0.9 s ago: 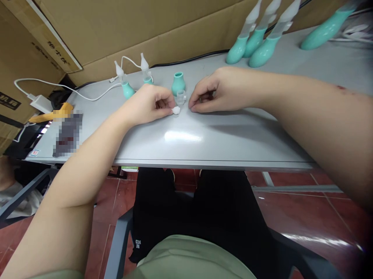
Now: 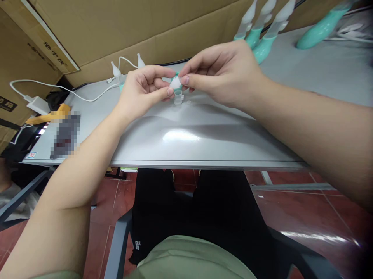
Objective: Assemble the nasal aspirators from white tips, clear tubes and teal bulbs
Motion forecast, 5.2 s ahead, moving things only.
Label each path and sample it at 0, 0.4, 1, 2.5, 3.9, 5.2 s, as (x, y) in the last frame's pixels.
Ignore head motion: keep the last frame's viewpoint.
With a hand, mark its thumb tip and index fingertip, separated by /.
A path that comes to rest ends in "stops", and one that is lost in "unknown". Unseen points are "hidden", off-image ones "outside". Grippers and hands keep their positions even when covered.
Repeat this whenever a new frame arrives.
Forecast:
white cone tip: (176, 82) (175, 86) (176, 88) (177, 90) (174, 109) (174, 109)
clear tube: (179, 98) (179, 98) (179, 98) (179, 98) (176, 99) (178, 86)
left hand: (175, 84)/(172, 76) (181, 85)/(172, 90) (182, 89)/(173, 92) (175, 88)/(174, 91) (169, 100)/(171, 100) (178, 83)/(168, 90)
right hand: (168, 85)/(178, 81) (172, 86)/(175, 82) (172, 93)/(181, 84) (176, 78)/(191, 77) (187, 101)/(185, 102) (176, 90)/(182, 83)

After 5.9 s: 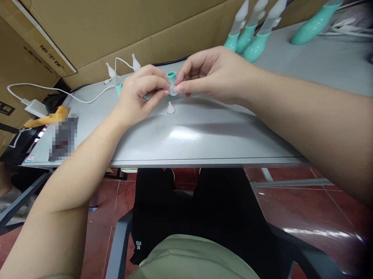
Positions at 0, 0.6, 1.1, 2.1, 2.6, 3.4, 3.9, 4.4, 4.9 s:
clear tube: (173, 90) (172, 81) (175, 84) (174, 82) (173, 83) (192, 51) (196, 52) (186, 61) (185, 66)
left hand: (173, 84)/(165, 93) (173, 78)/(161, 83) (172, 82)/(163, 86) (172, 77)/(160, 86) (178, 75)/(162, 86) unknown
right hand: (166, 98)/(177, 85) (166, 95)/(169, 81) (171, 95)/(178, 85) (165, 92)/(179, 86) (164, 93)/(173, 83) (186, 67)/(187, 47) (175, 64)/(195, 53) (182, 66)/(185, 61) (182, 68)/(180, 71)

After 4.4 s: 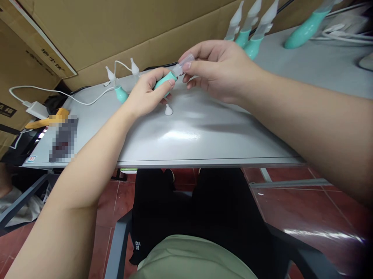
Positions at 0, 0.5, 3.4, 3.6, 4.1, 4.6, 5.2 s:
white cone tip: (168, 110) (168, 110) (168, 110) (169, 108) (182, 71) (180, 72) (181, 85)
clear tube: (183, 65) (182, 70) (176, 64) (170, 72) (167, 78) (170, 76) (171, 87)
teal bulb: (165, 82) (164, 82) (158, 76) (155, 81) (152, 83) (154, 84) (157, 91)
left hand: (175, 81)/(171, 84) (171, 81)/(169, 87) (173, 75)/(171, 75) (170, 77)/(166, 79) (166, 83)/(160, 84) (169, 83)/(165, 84) (167, 94)/(168, 89)
right hand: (180, 69)/(182, 65) (180, 72)/(177, 74) unknown

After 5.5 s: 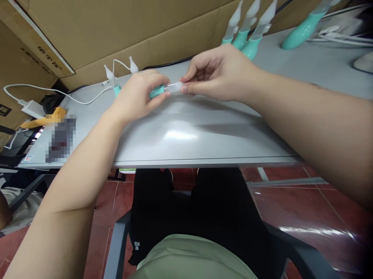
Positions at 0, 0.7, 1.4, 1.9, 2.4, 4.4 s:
white cone tip: (180, 87) (178, 90) (164, 64) (167, 41) (161, 53) (161, 53)
clear tube: (171, 88) (170, 90) (169, 78) (168, 58) hidden (164, 67)
teal bulb: (157, 91) (158, 93) (171, 95) (166, 77) (165, 84) (165, 84)
teal bulb: (117, 90) (117, 90) (117, 90) (117, 90) (117, 90) (102, 73)
clear tube: (114, 81) (114, 81) (114, 81) (114, 81) (114, 81) (88, 55)
white cone tip: (109, 73) (109, 73) (109, 73) (109, 73) (109, 73) (77, 41)
left hand: (164, 95)/(167, 89) (166, 99)/(167, 92) (171, 80)/(170, 77) (93, 6)/(86, 48) (131, 67)/(111, 64) (92, 48)/(97, 67)
right hand: (179, 91)/(183, 87) (172, 95)/(183, 89) (161, 103)/(168, 90) (155, 83)/(169, 75) (163, 96)/(174, 78) (179, 96)/(175, 79)

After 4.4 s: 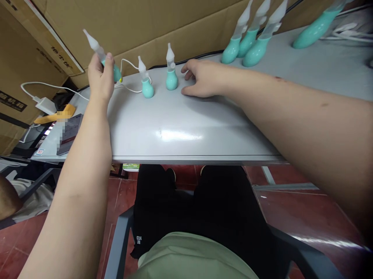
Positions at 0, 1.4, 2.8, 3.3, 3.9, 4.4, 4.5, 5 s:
teal bulb: (114, 71) (156, 96) (154, 99) (153, 99) (153, 103) stops
clear tube: (101, 54) (166, 78) (170, 90) (170, 88) (165, 80) (159, 88) (159, 89) (147, 85)
white cone tip: (91, 41) (173, 67) (173, 75) (174, 73) (174, 66) (163, 82) (162, 83) (159, 116)
left hand: (105, 47)/(107, 66) (170, 98)/(157, 104) (159, 104)/(154, 98) (161, 109)/(157, 96) (183, 88)/(159, 86) (171, 99)/(157, 92) (169, 100)/(157, 93) (154, 94)/(145, 88)
right hand: (185, 95)/(182, 78) (144, 61)/(164, 79) (152, 73)/(164, 91) (149, 71)/(164, 90) (139, 59)/(172, 67) (134, 73)/(166, 81) (134, 74)/(166, 82) (152, 114)/(162, 111)

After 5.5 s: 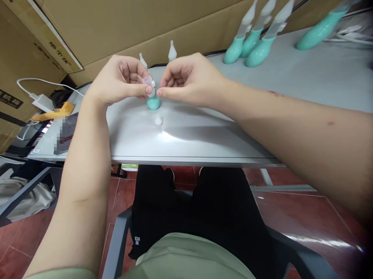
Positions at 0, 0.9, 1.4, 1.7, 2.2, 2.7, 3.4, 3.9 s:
clear tube: (150, 85) (153, 87) (154, 89) (153, 88) (154, 89) (154, 90) (154, 93) (152, 96)
left hand: (162, 95)/(146, 85) (162, 93)/(149, 83) (163, 96)/(149, 87) (162, 94)/(149, 85) (161, 94)/(150, 86) (165, 91)/(152, 88) (161, 102)/(151, 90) (161, 107)/(150, 94)
right hand: (148, 98)/(164, 93) (134, 77)/(158, 85) (143, 82)/(161, 88) (139, 83)/(160, 84) (139, 86)/(163, 88) (144, 88)/(163, 88) (144, 92)/(162, 91) (147, 83)/(167, 83)

